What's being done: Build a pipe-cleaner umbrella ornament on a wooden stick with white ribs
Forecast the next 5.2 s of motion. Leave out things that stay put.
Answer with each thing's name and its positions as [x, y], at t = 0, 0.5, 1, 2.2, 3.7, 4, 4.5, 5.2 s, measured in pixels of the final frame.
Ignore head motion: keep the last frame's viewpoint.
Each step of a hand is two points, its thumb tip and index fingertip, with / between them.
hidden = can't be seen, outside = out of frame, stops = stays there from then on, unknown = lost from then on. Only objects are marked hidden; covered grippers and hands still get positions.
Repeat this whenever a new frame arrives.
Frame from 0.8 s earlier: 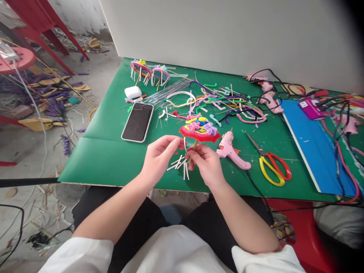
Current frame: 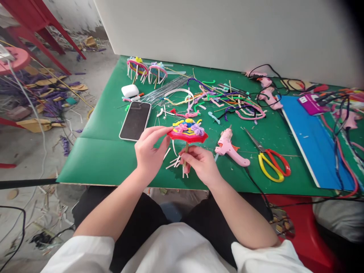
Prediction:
red-rimmed pipe-cleaner umbrella on a wooden stick: [188, 133] [189, 132] [194, 130] [197, 124] [184, 144] [187, 147] stops
left hand: [166, 135]/[172, 129] [170, 137]/[173, 127] [170, 136]/[166, 127] [168, 133]/[166, 126] [176, 146]/[181, 134] [175, 149]/[185, 137] [179, 147]/[183, 138] [180, 148]/[186, 141]
right hand: [181, 153]/[179, 156] [181, 152]/[180, 155] [185, 148]/[183, 151] [195, 144]/[183, 145] [188, 167]/[185, 159] [188, 169]/[184, 161] [188, 165]/[183, 155] [192, 157]/[189, 151]

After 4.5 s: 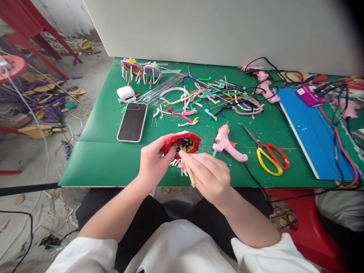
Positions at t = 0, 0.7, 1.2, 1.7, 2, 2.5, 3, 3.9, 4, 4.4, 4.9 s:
red-rimmed pipe-cleaner umbrella on a wooden stick: [182, 144] [183, 147] [184, 148] [175, 141] [176, 146] [179, 150] [172, 142] [164, 135] [164, 135] [172, 138] [178, 142]
left hand: [175, 145]/[179, 136] [176, 147]/[181, 139] [176, 148]/[184, 141] [162, 143]/[169, 131] [163, 148]/[170, 137] [171, 156]/[179, 148] [162, 142]/[167, 133] [157, 133]/[158, 127] [158, 133]/[159, 127] [164, 137]/[167, 128] [170, 142]/[174, 131]
right hand: [184, 163]/[178, 153] [188, 155]/[184, 149] [188, 154]/[186, 148] [183, 161]/[178, 168] [175, 169]/[173, 175] [175, 167]/[171, 166] [179, 161]/[173, 162] [183, 157]/[175, 161] [183, 157]/[175, 161] [176, 165]/[172, 171] [175, 168]/[176, 171]

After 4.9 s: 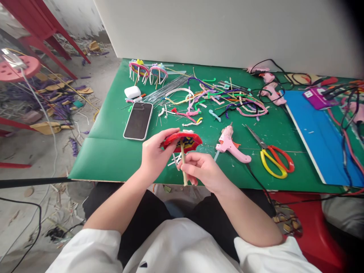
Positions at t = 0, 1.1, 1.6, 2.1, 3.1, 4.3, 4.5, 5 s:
red-rimmed pipe-cleaner umbrella on a wooden stick: [182, 141] [186, 146] [187, 147] [187, 148] [185, 146] [191, 151] [191, 151] [196, 148]
left hand: [174, 141]/[178, 130] [182, 148]/[188, 141] [181, 150]/[188, 139] [182, 150]/[188, 139] [181, 147]/[186, 136] [190, 150]/[192, 147] [190, 150]/[192, 148] [179, 135]/[190, 140]
right hand: [179, 165]/[179, 169] [194, 166]/[190, 171] [192, 165]/[189, 172] [190, 166]/[187, 171] [194, 160]/[188, 157] [198, 147]/[191, 138] [198, 147]/[191, 138] [197, 143]/[201, 132]

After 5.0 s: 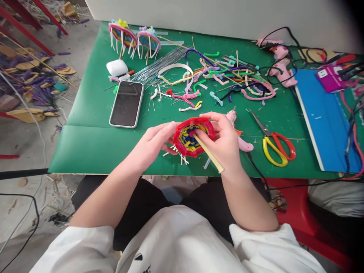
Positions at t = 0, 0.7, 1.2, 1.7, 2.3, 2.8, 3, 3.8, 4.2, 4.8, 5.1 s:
red-rimmed pipe-cleaner umbrella on a wooden stick: [194, 136] [208, 119] [189, 105] [210, 101] [208, 104] [194, 111] [189, 114] [178, 125] [178, 128] [184, 132] [185, 133]
left hand: [173, 121]/[187, 127] [203, 151]/[202, 162] [197, 140]/[196, 143] [161, 125]/[160, 122] [143, 115]/[131, 108] [169, 128]/[166, 101] [173, 132]/[173, 103] [167, 129]/[176, 111] [164, 131]/[178, 113] [171, 135]/[184, 120] [172, 136]/[186, 120]
right hand: [196, 130]/[200, 116] [216, 123]/[223, 121] [201, 124]/[196, 127] [203, 121]/[196, 123] [203, 123]/[196, 123] [192, 130]/[188, 133] [189, 133]/[186, 136] [181, 144]/[178, 148] [187, 149]/[185, 151] [186, 147]/[186, 150] [188, 145]/[189, 151]

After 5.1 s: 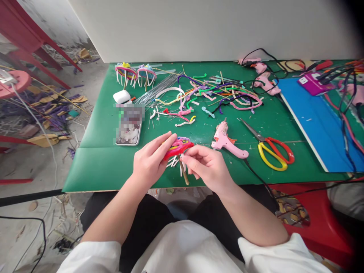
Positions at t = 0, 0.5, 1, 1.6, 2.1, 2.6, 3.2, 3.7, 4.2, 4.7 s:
red-rimmed pipe-cleaner umbrella on a wooden stick: [179, 147] [179, 147] [179, 148] [163, 138] [128, 126] [148, 129] [159, 144] [158, 150] stops
pink hot glue gun: [225, 140] [225, 140] [225, 140] [222, 138] [222, 139] [245, 138] [202, 195] [200, 195] stops
left hand: [169, 150]/[179, 136] [169, 150]/[180, 136] [169, 152]/[179, 138] [153, 142]/[158, 125] [123, 126]/[120, 119] [144, 129]/[144, 122] [151, 147]/[155, 133] [153, 155]/[150, 136] stops
right hand: [181, 158]/[183, 163] [182, 156]/[185, 162] [183, 157]/[186, 163] [215, 145]/[216, 139] [223, 146]/[227, 146] [226, 152]/[229, 144] [200, 178]/[193, 172] [200, 187]/[193, 176] [199, 188]/[191, 174] [197, 184]/[191, 174]

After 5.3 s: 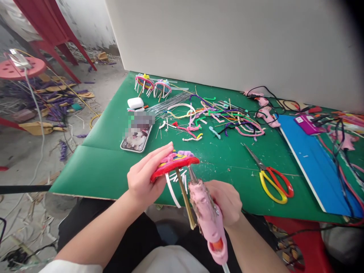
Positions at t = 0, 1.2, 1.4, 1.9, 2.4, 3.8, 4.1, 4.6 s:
red-rimmed pipe-cleaner umbrella on a wooden stick: [175, 163] [176, 163] [175, 163] [175, 163] [176, 163] [172, 158] [171, 155] [166, 148]
pink hot glue gun: [208, 215] [208, 212] [208, 212] [207, 212] [208, 211] [223, 207] [222, 156] [222, 160]
left hand: [168, 165]/[175, 151] [167, 164]/[177, 151] [166, 164]/[176, 150] [166, 164]/[177, 151] [168, 164]/[177, 151] [166, 157]/[171, 147] [170, 152]/[171, 146] [166, 148]/[166, 137]
right hand: [207, 199]/[201, 197] [206, 198]/[203, 199] [207, 198]/[203, 200] [206, 197]/[203, 200] [209, 193]/[208, 204] [210, 185]/[208, 186] [223, 167]/[224, 159] [226, 168]/[229, 160]

